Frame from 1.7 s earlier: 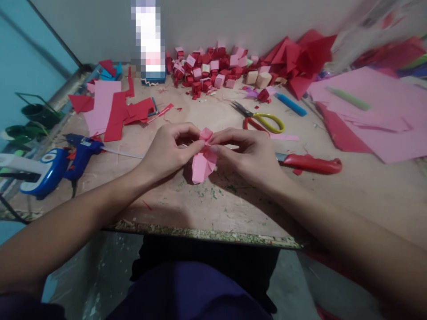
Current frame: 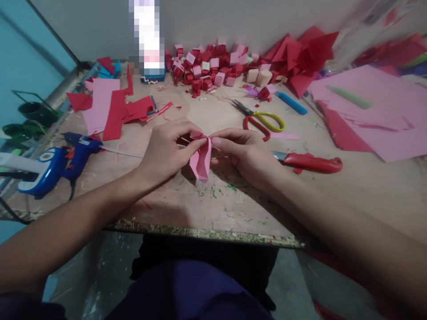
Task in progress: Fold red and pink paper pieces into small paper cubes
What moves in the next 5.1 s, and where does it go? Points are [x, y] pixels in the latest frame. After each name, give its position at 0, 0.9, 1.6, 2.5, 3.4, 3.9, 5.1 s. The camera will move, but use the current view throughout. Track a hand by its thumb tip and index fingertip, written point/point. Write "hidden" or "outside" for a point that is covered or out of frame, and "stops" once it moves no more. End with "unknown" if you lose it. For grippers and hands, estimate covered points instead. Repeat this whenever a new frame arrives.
left hand: [205, 139]/[203, 144] [203, 143]/[201, 151] [201, 141]/[197, 152] [201, 135]/[199, 141] [207, 145]/[211, 142] [204, 139]/[205, 141] [203, 145]/[203, 147]
right hand: [211, 139]/[209, 141] [212, 151]/[211, 161] [205, 152]/[204, 162] [203, 141]/[203, 150] [214, 135]/[214, 138] [209, 137]/[210, 143] [205, 142]/[210, 144]

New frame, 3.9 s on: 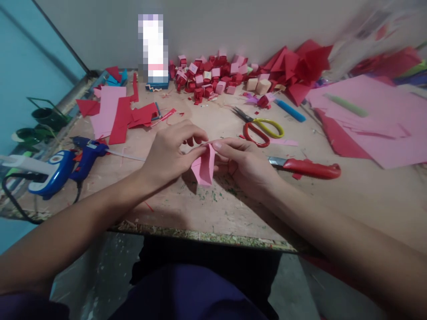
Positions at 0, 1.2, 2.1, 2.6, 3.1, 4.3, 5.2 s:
pink and red folded paper piece: [204, 164] [201, 163] [214, 134] [212, 136] [221, 136] [224, 143] [222, 142]
left hand: [206, 145]/[207, 147] [205, 150]/[204, 153] [211, 140]/[202, 146] [215, 142]/[201, 143] [217, 150]/[207, 142] [218, 150]/[216, 146] [218, 155]/[213, 150]
right hand: [210, 144]/[211, 148] [207, 147]/[211, 150] [216, 144]/[220, 134] [214, 146]/[211, 137] [212, 146]/[215, 142] [216, 144]/[225, 155] [211, 147]/[214, 147]

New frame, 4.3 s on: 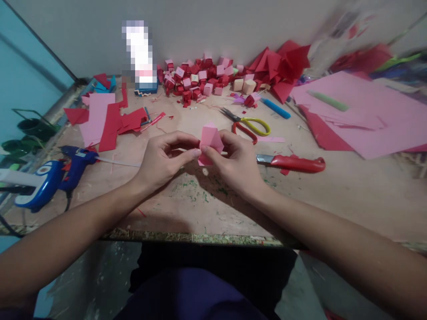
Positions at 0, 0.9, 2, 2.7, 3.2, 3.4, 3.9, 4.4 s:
pink and red folded paper piece: [209, 144] [208, 143] [201, 142] [199, 141] [198, 145] [201, 148] [204, 144] [205, 146]
left hand: [204, 151]/[202, 147] [205, 156]/[200, 151] [200, 149]/[196, 149] [201, 145]/[195, 143] [200, 145]/[193, 146] [207, 150]/[195, 142] [201, 148]/[199, 143] [199, 150]/[198, 147]
right hand: [203, 145]/[212, 155] [198, 148]/[201, 148] [201, 145]/[200, 147] [203, 147]/[207, 141] [197, 152]/[211, 128] [194, 150]/[204, 140] [201, 149]/[205, 143] [200, 148]/[204, 147]

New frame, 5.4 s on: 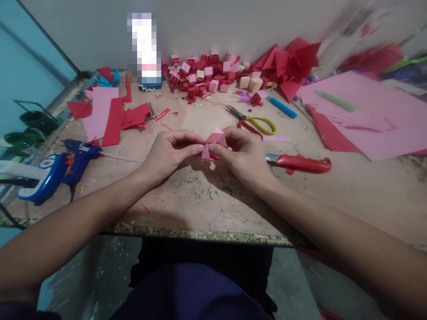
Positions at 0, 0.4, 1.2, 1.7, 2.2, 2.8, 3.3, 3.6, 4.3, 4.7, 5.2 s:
pink and red folded paper piece: [213, 144] [211, 146] [201, 143] [207, 144] [203, 147] [198, 149] stops
left hand: [207, 148]/[206, 143] [208, 149]/[208, 150] [201, 142]/[199, 142] [205, 144]/[205, 142] [201, 146]/[204, 145] [199, 148]/[201, 149] [195, 149]/[199, 151] [193, 146]/[200, 145] [194, 144]/[197, 148] [190, 144]/[192, 145] [191, 145]/[194, 145]
right hand: [209, 145]/[214, 147] [208, 147]/[213, 154] [203, 148]/[205, 148] [207, 146]/[208, 149] [206, 145]/[209, 141] [204, 148]/[203, 147] [204, 150]/[202, 147] [203, 150]/[202, 144] [196, 153]/[197, 149] stops

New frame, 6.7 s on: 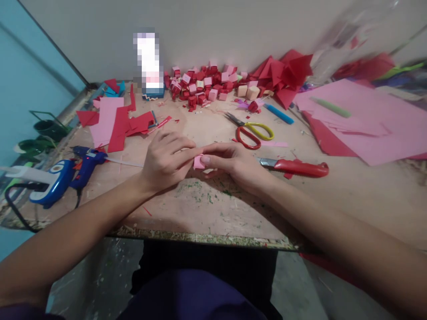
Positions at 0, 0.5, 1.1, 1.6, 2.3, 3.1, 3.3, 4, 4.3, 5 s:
pink and red folded paper piece: [199, 162] [200, 160] [200, 159] [203, 160] [204, 159] [209, 154] [206, 158] [200, 164] [201, 163] [200, 157]
right hand: [198, 159]/[194, 155] [197, 160]/[194, 156] [198, 159]/[195, 153] [200, 156]/[196, 154] [200, 153]/[198, 154] [207, 147]/[202, 147] [204, 152]/[198, 151] [197, 161]/[191, 158] [198, 161]/[195, 159] [199, 161]/[195, 161]

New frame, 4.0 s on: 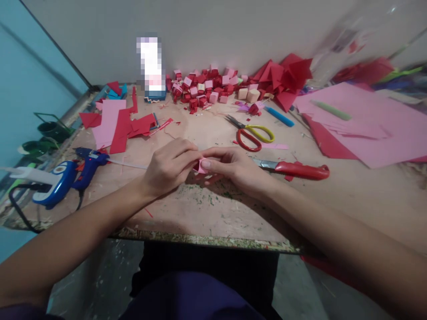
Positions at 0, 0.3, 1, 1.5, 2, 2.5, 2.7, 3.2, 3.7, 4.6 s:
pink and red folded paper piece: [201, 166] [202, 165] [201, 159] [201, 162] [205, 155] [203, 158] [203, 157] [202, 156] [206, 153] [201, 152]
left hand: [199, 157]/[204, 160] [200, 155]/[207, 158] [195, 150]/[203, 152] [196, 152]/[204, 156] [201, 163]/[214, 145] [204, 160]/[211, 151] [203, 160]/[212, 150] [196, 156]/[214, 144] [207, 160]/[205, 151] [204, 157]/[206, 147]
right hand: [198, 163]/[192, 160] [199, 163]/[196, 161] [200, 163]/[196, 163] [197, 167]/[193, 162] [202, 158]/[199, 154] [200, 160]/[201, 156] [201, 159]/[199, 155] [202, 155]/[197, 152] [208, 149]/[205, 143] [202, 156]/[197, 159]

